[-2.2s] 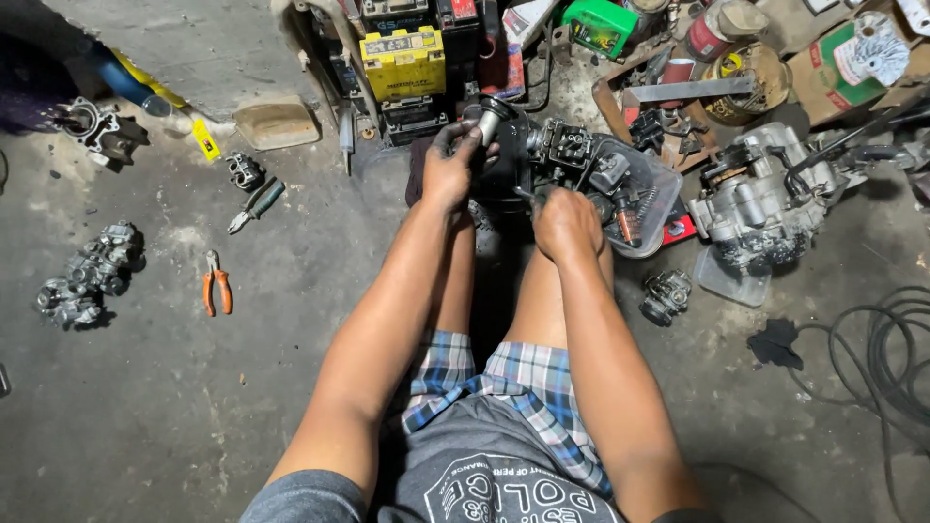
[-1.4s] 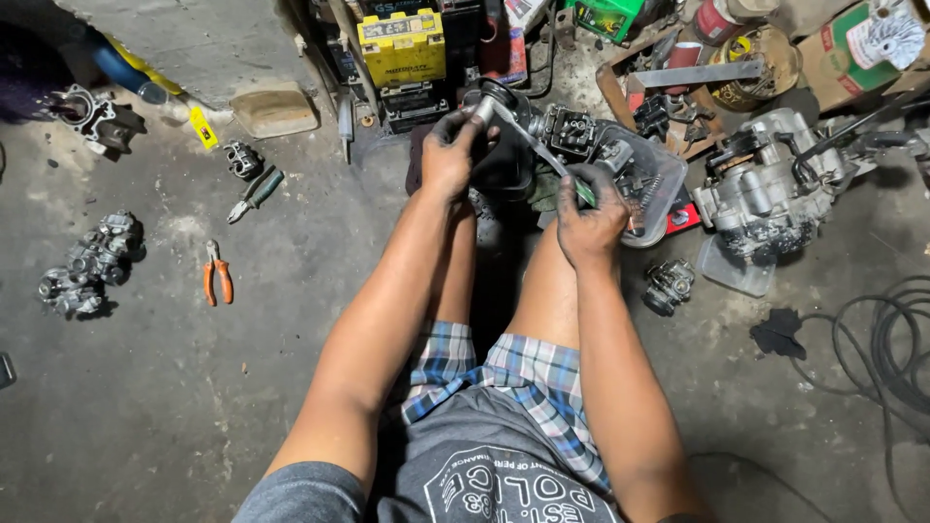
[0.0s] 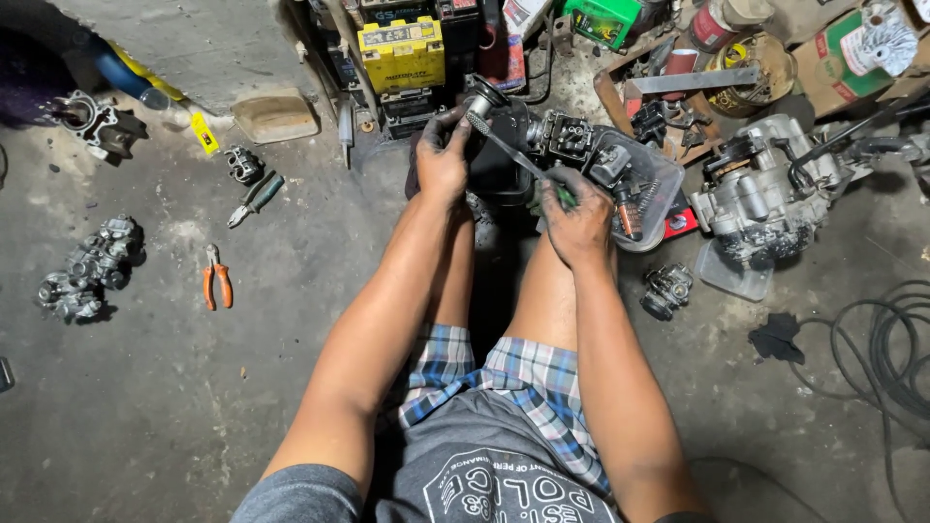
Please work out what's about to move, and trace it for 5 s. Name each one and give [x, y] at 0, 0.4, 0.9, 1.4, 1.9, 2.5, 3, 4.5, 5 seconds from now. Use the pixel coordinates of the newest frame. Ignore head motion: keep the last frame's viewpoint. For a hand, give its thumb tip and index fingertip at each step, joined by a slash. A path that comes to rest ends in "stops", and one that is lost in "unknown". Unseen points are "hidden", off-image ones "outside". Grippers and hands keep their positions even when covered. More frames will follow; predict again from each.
silver carburetor slide with needle and black diaphragm: [478, 108] [474, 109] [476, 105] [480, 102] [476, 108] [459, 117] [486, 141] [469, 106] [473, 115]
metal file with green handle: [525, 161] [531, 151] [530, 158] [523, 155] [521, 164] [539, 146] hidden [525, 152] [527, 150]
left hand: [461, 120]/[458, 113] [462, 118]/[459, 112] [470, 118]/[461, 107] [465, 113]/[464, 112] [463, 114]/[464, 112] [475, 121]/[417, 103] [480, 117]/[469, 117] [463, 112]/[454, 111] [464, 114]/[449, 111]
right hand: [549, 187]/[546, 180] [556, 182]/[552, 172] [551, 182]/[547, 175] [552, 184]/[549, 177] [548, 191]/[544, 183] [567, 181]/[559, 180] [541, 199]/[548, 192] [545, 185]/[539, 173] [547, 183]/[540, 172]

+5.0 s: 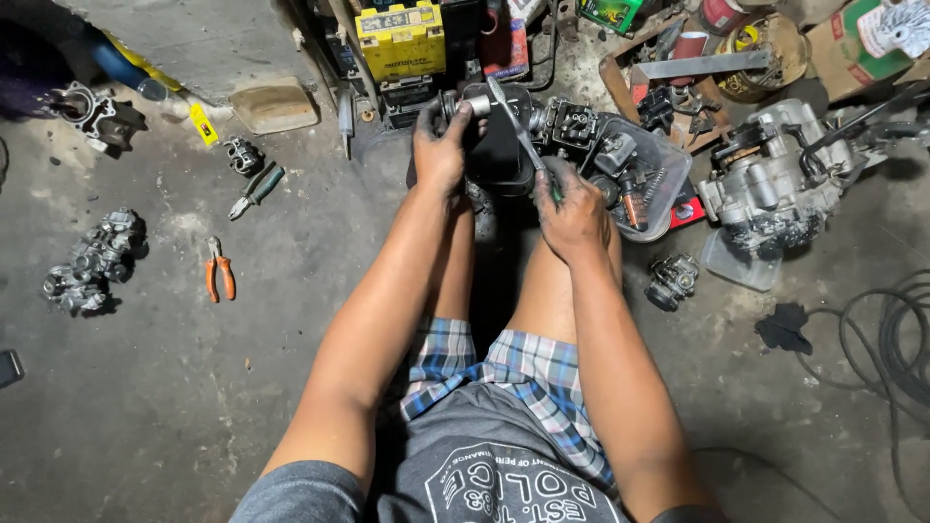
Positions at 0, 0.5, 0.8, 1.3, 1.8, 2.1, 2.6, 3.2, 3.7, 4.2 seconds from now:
metal file with green handle: [527, 144] [529, 143] [532, 136] [523, 144] [547, 135] [530, 141] [549, 125] [541, 143] [554, 133] [551, 134]
left hand: [463, 107]/[447, 103] [467, 117]/[449, 95] [508, 117]/[490, 108] [479, 121]/[458, 101] [477, 121]/[457, 102] [487, 107]/[473, 105] [467, 109]/[469, 111] [486, 107]/[481, 108] [481, 111]/[470, 105] [466, 102]/[468, 108]
right hand: [548, 177]/[541, 167] [543, 179]/[549, 164] [548, 178]/[543, 167] [545, 182]/[537, 174] [560, 172]/[550, 164] [549, 177]/[545, 170] [567, 167]/[560, 160] [553, 167]/[554, 167] [571, 164]/[568, 162] [568, 165]/[565, 163]

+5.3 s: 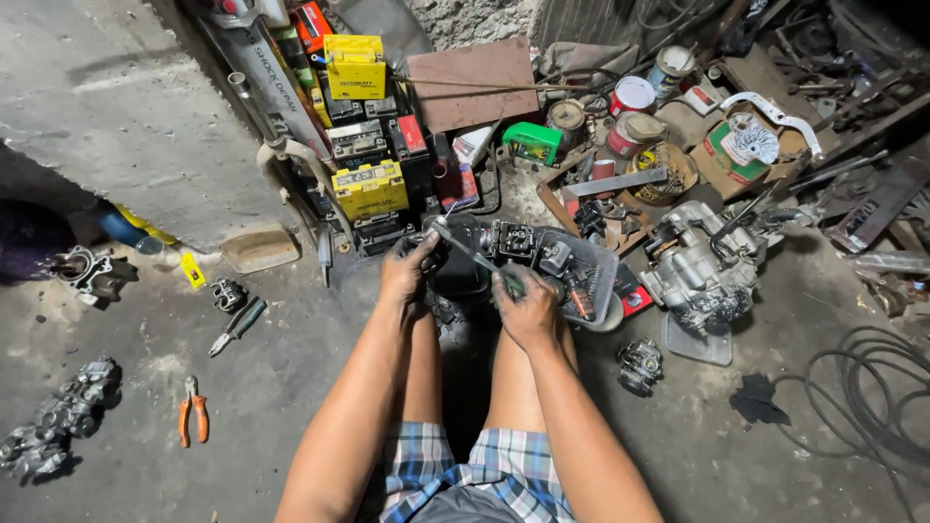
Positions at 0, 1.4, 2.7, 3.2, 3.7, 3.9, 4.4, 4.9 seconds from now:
left hand: [432, 234]/[423, 240] [414, 229]/[417, 229] [434, 220]/[431, 232] [433, 242]/[428, 239] [439, 238]/[436, 239] [438, 241]/[439, 239] [444, 253]/[436, 241] [447, 252]/[434, 238]

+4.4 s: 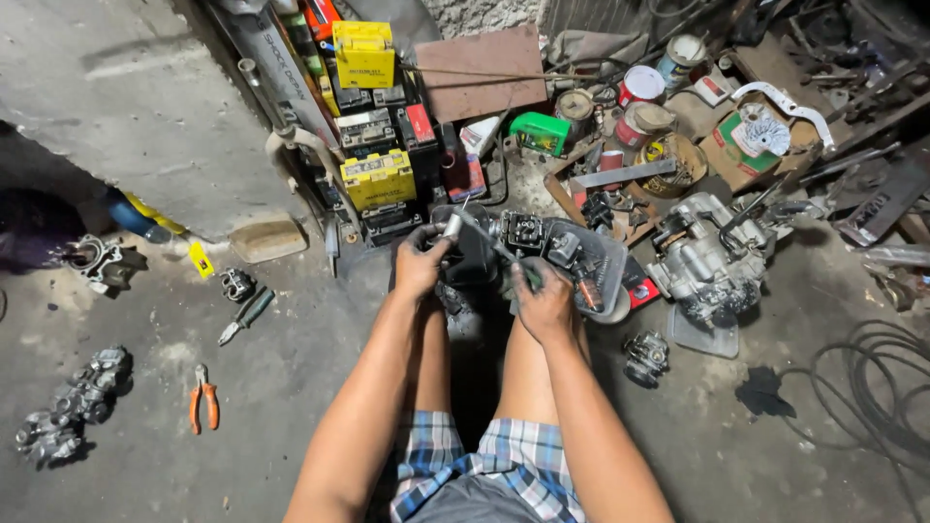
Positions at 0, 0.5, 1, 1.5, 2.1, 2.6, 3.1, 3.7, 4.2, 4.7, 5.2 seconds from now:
left hand: [453, 242]/[444, 230] [455, 240]/[443, 227] [447, 229]/[447, 223] [455, 235]/[445, 223] [446, 229]/[443, 223] [448, 230]/[443, 217] [454, 235]/[445, 222] [429, 218]/[432, 222] [450, 233]/[443, 222] [447, 230]/[445, 228] [457, 238]/[449, 227]

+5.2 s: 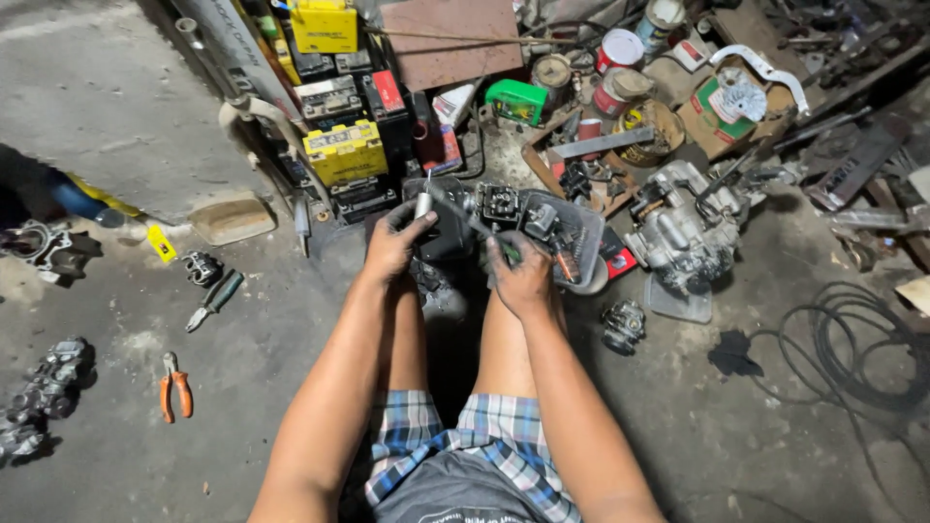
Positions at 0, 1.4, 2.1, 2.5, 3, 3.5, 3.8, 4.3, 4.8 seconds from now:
silver carburetor slide with needle and black diaphragm: [423, 206] [424, 215] [421, 210] [419, 209] [420, 205] [419, 199] [423, 190] [435, 182] [430, 191]
metal file with green handle: [478, 225] [472, 232] [477, 225] [467, 234] [461, 238] [463, 236] [466, 227] [478, 223] [480, 223]
left hand: [431, 216]/[423, 205] [425, 204]/[423, 200] [418, 210]/[413, 195] [398, 195]/[405, 194] [400, 197]/[401, 197] [420, 209]/[409, 186] [404, 192]/[411, 194] [408, 185]/[416, 187] [407, 185]/[411, 182]

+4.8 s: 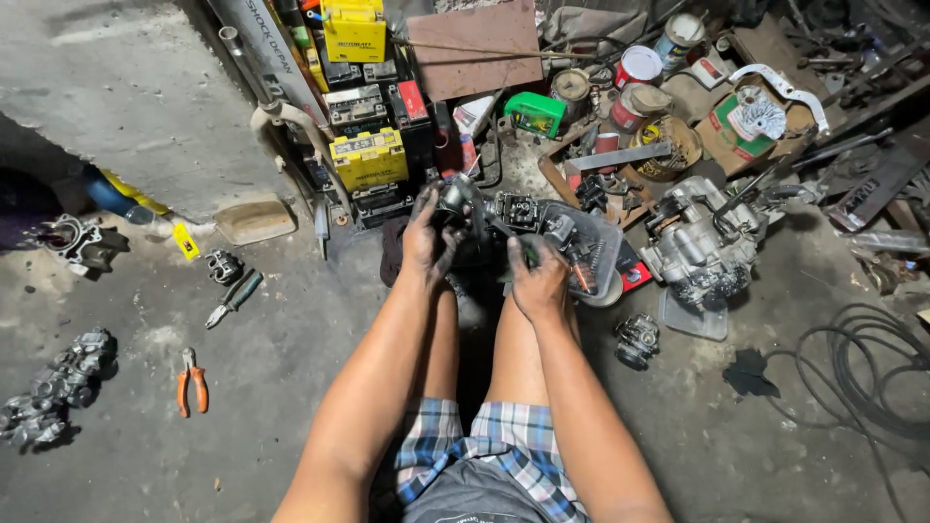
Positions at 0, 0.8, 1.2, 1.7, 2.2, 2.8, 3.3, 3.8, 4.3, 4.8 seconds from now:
silver carburetor slide with needle and black diaphragm: [455, 193] [453, 193] [465, 193] [473, 192] [469, 193] [469, 193] [471, 196] [477, 203] [466, 196] [456, 194]
metal file with green handle: [503, 227] [489, 229] [506, 227] [515, 233] [510, 234] [519, 234] [521, 230] [505, 243] [506, 237] [506, 235]
left hand: [434, 187]/[438, 184] [451, 199]/[446, 195] [451, 186]/[448, 185] [448, 187]/[458, 203] [445, 193]/[444, 192] [458, 208]/[456, 198] [452, 198]/[452, 180] [450, 209]/[450, 210] [445, 204]/[448, 199] [442, 195]/[440, 192]
right hand: [514, 243]/[514, 244] [507, 248]/[509, 250] [520, 246]/[515, 251] [527, 250]/[522, 256] [525, 252]/[520, 258] [530, 255]/[527, 260] [534, 253]/[530, 259] [525, 261]/[524, 266] [521, 264]/[521, 263] [523, 258]/[523, 258]

